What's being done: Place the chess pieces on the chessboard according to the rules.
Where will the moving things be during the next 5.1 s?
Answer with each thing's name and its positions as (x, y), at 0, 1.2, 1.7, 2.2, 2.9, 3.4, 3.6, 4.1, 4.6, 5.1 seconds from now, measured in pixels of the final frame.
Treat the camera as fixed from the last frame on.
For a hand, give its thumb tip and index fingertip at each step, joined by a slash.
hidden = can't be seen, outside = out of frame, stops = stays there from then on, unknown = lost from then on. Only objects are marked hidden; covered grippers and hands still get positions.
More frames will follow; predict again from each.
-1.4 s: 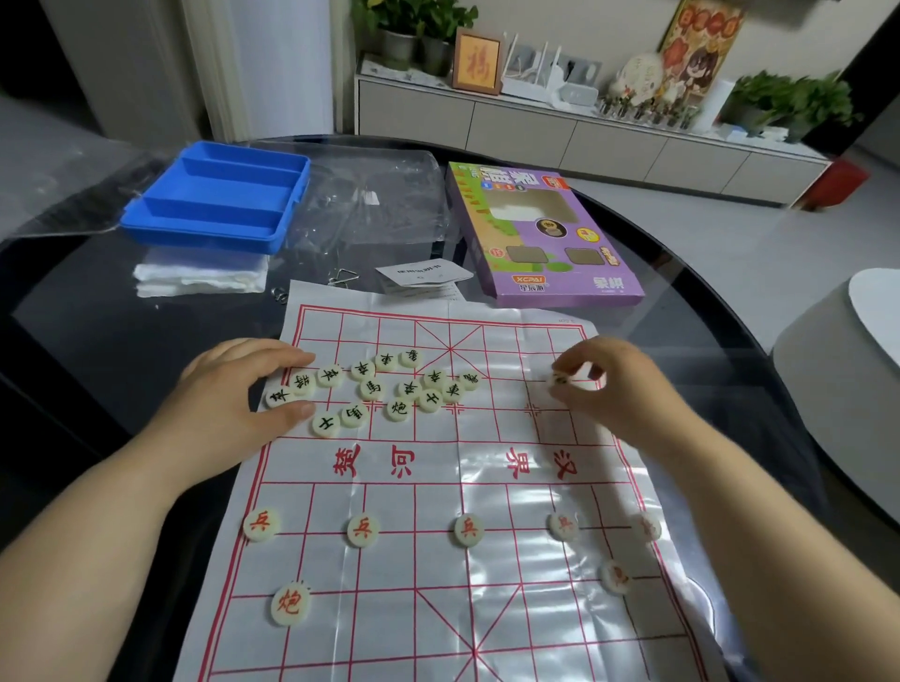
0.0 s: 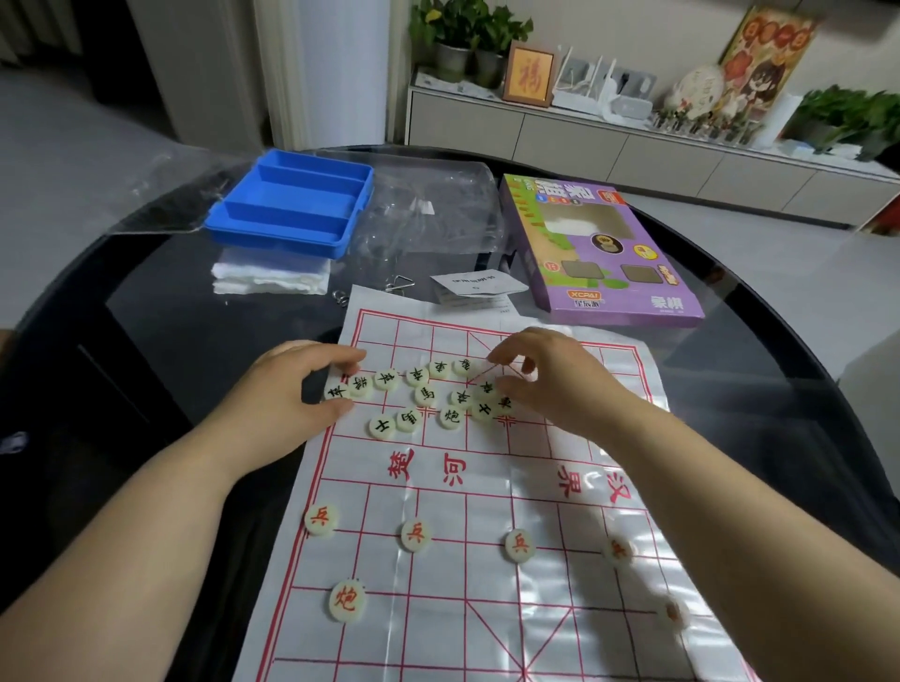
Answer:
round black soldier chess piece: (336, 392) (346, 373) (342, 370) (352, 354) (632, 441) (684, 435) (687, 442) (674, 443) (662, 444) (648, 446)
round black chariot chess piece: (503, 405) (504, 422) (497, 427) (523, 405) (678, 394) (704, 407) (704, 416) (589, 453) (583, 411) (647, 359)
left hand: (352, 390)/(370, 339) (361, 378)/(369, 320) (356, 376)/(361, 302) (373, 360)/(385, 293) (643, 441)/(653, 405) (695, 437)/(677, 409) (690, 442)/(669, 393) (519, 423)/(524, 377) (372, 371)/(363, 321) (371, 445)/(362, 328)
right hand: (494, 367)/(480, 343) (498, 427)/(490, 396) (482, 424)/(487, 401) (512, 398)/(515, 379) (665, 388)/(668, 379) (691, 399)/(697, 401) (687, 408)/(700, 407) (567, 440)/(581, 424) (561, 406)/(553, 384) (641, 358)/(640, 348)

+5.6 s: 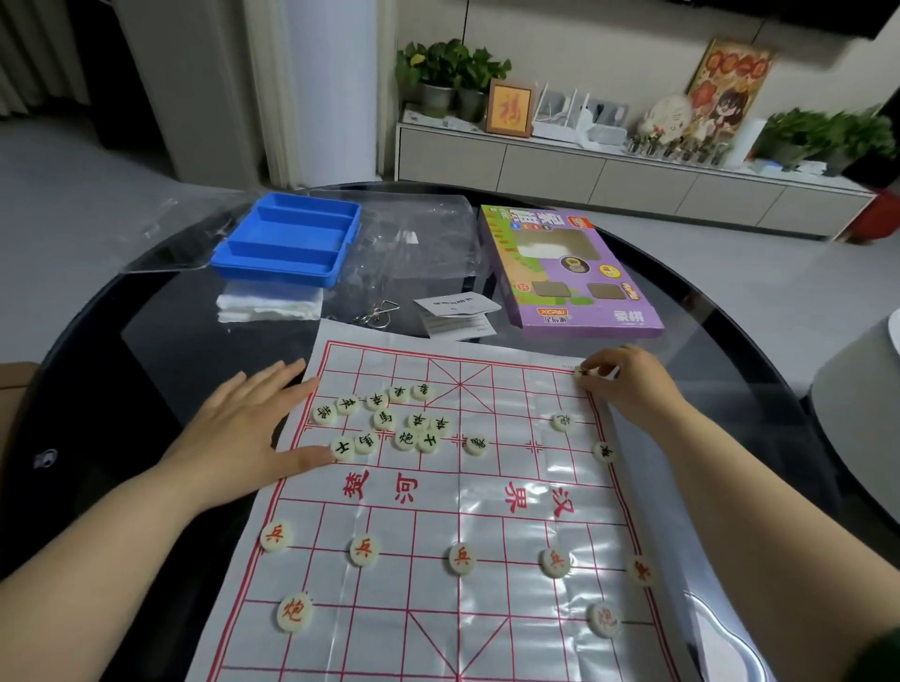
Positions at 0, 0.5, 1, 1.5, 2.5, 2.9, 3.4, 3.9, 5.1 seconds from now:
round black elephant chess piece: (475, 444) (475, 444) (479, 429) (543, 366) (518, 362) (524, 359) (521, 365) hidden (518, 368)
round black elephant chess piece: (422, 391) (422, 391) (422, 391) (421, 384) (440, 368) (460, 358) (458, 354) (380, 346) (391, 350)
left hand: (328, 457)/(327, 357) (336, 458)/(326, 353) (354, 429)/(320, 352) (431, 379)/(446, 344) (446, 368)/(469, 325) (467, 356)/(483, 312) (463, 354)/(476, 316) (384, 350)/(395, 294) (322, 407)/(329, 380)
right hand: (576, 373)/(579, 364) (559, 358)/(564, 336) (458, 430)/(472, 410) (539, 366)/(523, 346) (516, 357)/(510, 333) (523, 358)/(509, 338) (515, 362)/(504, 346) (478, 357)/(463, 341) (431, 413)/(412, 390)

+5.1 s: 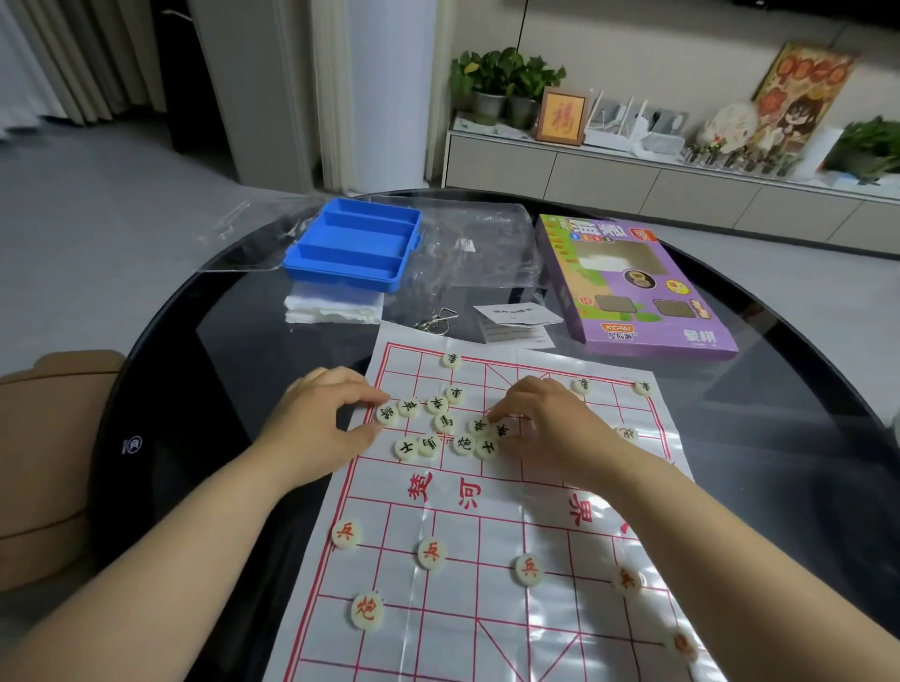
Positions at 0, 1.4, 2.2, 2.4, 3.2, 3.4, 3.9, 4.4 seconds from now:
round black soldier chess piece: (502, 430) (603, 454) stops
round black advisor chess piece: (487, 449) (487, 449) (498, 437) (527, 382) (486, 365) stops
round black general chess piece: (387, 413) (387, 413) (387, 413) (387, 413) (387, 413) (387, 413) (385, 414) (532, 371)
left hand: (384, 413)/(391, 387) (393, 415)/(393, 386) (395, 412)/(387, 398) (395, 406)/(390, 385) (390, 407)/(394, 379) (396, 416)/(392, 392) (354, 392)/(373, 358) (425, 429)/(432, 387)
right hand: (492, 427)/(472, 402) (593, 447)/(577, 419) (484, 429)/(484, 409) (521, 382)/(513, 372) (472, 397)/(455, 375) (430, 405)/(413, 383) (377, 409)/(352, 391) (520, 368)/(521, 356)

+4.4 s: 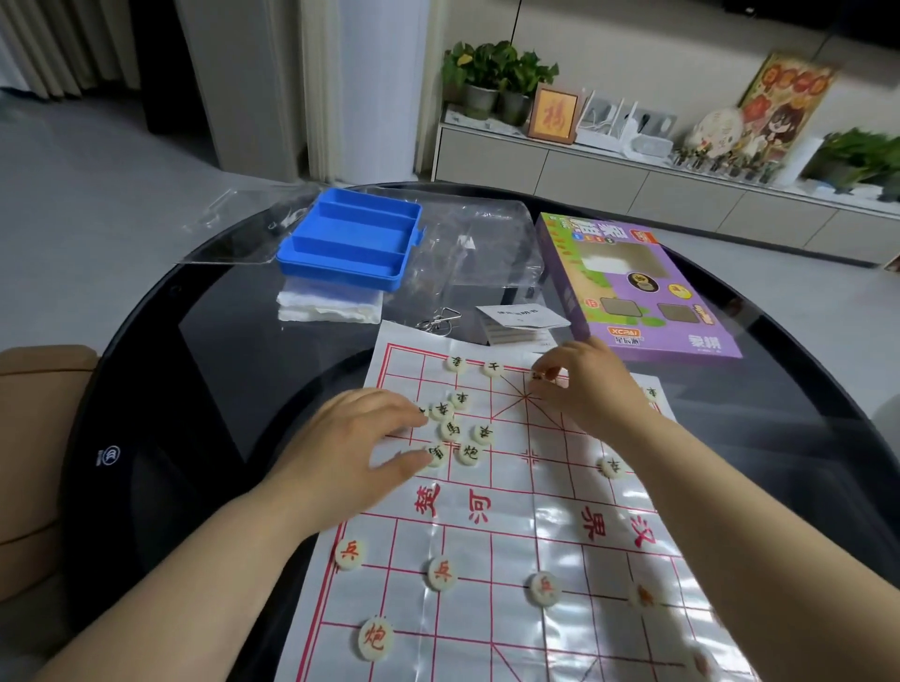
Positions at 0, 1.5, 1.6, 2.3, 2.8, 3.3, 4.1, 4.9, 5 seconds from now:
round black advisor chess piece: hidden (530, 436) (530, 449) (545, 450) (559, 415) (558, 376) stops
round black chariot chess piece: (458, 399) (458, 399) (458, 399) (458, 399) (458, 399) (458, 399) (462, 397) (394, 343) (393, 345)
round black soldier chess piece: (412, 412) (412, 412) (412, 412) (412, 412) hidden hidden (414, 411) (371, 402) (373, 402)
left hand: (434, 438)/(440, 393) (540, 423)/(560, 370) (542, 437)/(565, 375) (446, 407)/(450, 359) (426, 389)/(437, 363) (429, 393)/(438, 364) (425, 402)/(437, 363) (379, 401)/(378, 323) (381, 400)/(382, 323)
right hand: (529, 373)/(528, 360) (555, 411)/(542, 399) (560, 425)/(544, 411) (513, 451)/(550, 433) (549, 408)/(538, 392) (549, 371)/(541, 353) (459, 394)/(449, 373) (389, 339)/(389, 320) (390, 339)/(387, 319)

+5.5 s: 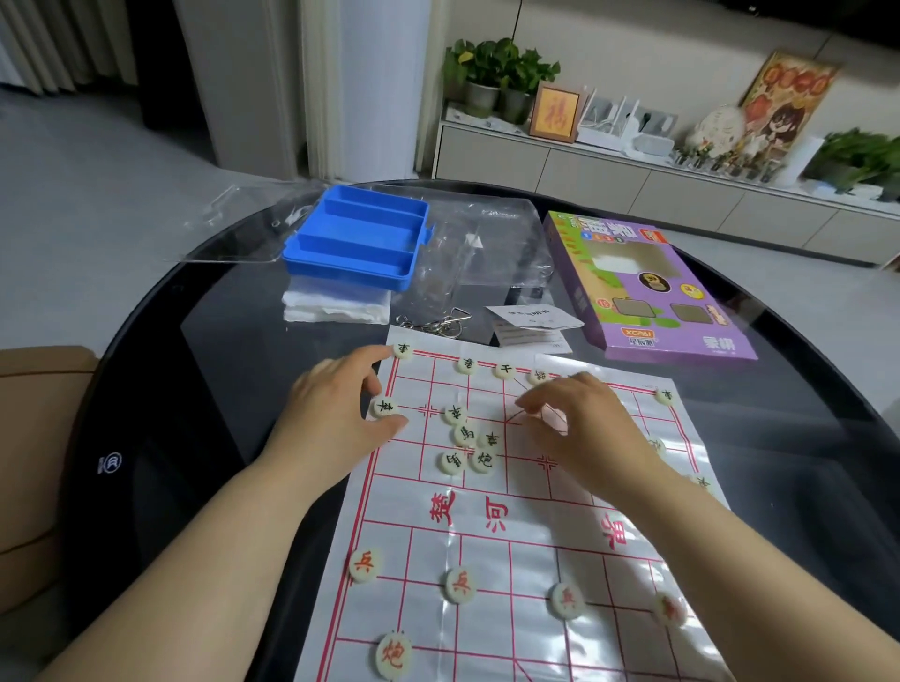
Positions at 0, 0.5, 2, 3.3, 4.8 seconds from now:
round black soldier chess piece: (384, 408) (397, 413) (557, 498) (554, 458) hidden
left hand: (409, 405)/(396, 334) (402, 408)/(415, 345) (567, 500)/(602, 420) (566, 457)/(575, 384) (457, 398)/(472, 372)
right hand: (521, 405)/(508, 391) (538, 424)/(527, 423) (640, 456)/(610, 431) (742, 488)/(713, 458) (503, 420)/(486, 397)

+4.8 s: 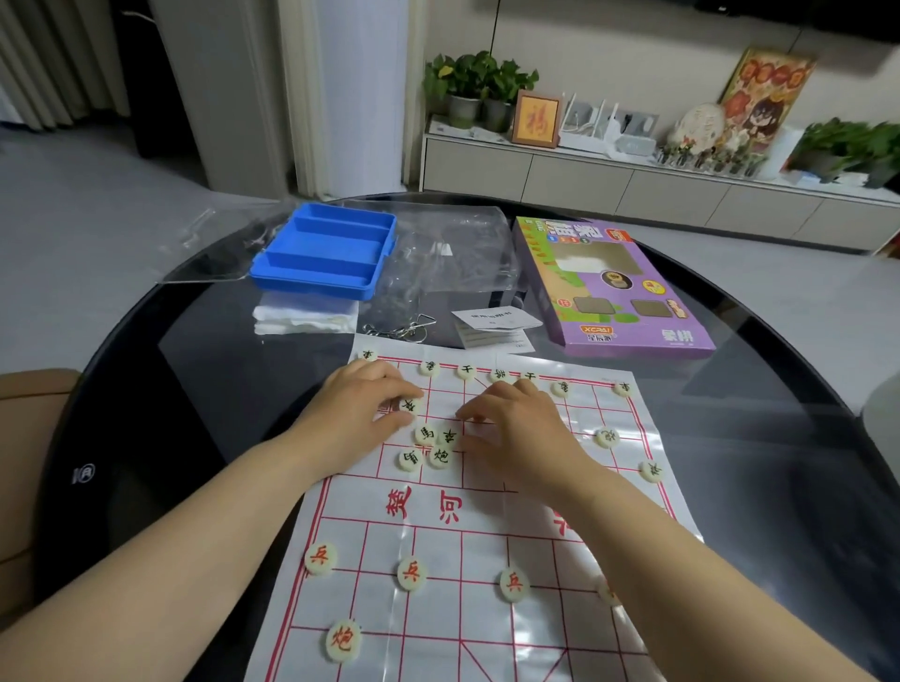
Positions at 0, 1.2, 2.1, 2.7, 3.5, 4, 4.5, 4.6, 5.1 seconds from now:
round black soldier chess piece: (409, 405) (386, 479) (423, 431) (345, 433) stops
round black horse chess piece: (426, 435) (426, 435) (426, 435) (426, 435) (426, 435) (420, 419) (411, 417) (412, 410) (398, 358)
left hand: (415, 398)/(431, 373) (350, 441)/(374, 410) (326, 420)/(345, 398) (309, 409)/(335, 367) (364, 440)/(364, 392) (362, 434)/(364, 388) (362, 432)/(366, 386) (362, 430)/(365, 383) (358, 424)/(363, 378)
right hand: (458, 417)/(445, 396) (439, 459)/(424, 432) (409, 430)/(405, 403) (328, 427)/(332, 401) (432, 428)/(422, 400) (406, 414)/(406, 393) (396, 419)/(405, 395) (402, 409)/(400, 387) (396, 354)/(384, 341)

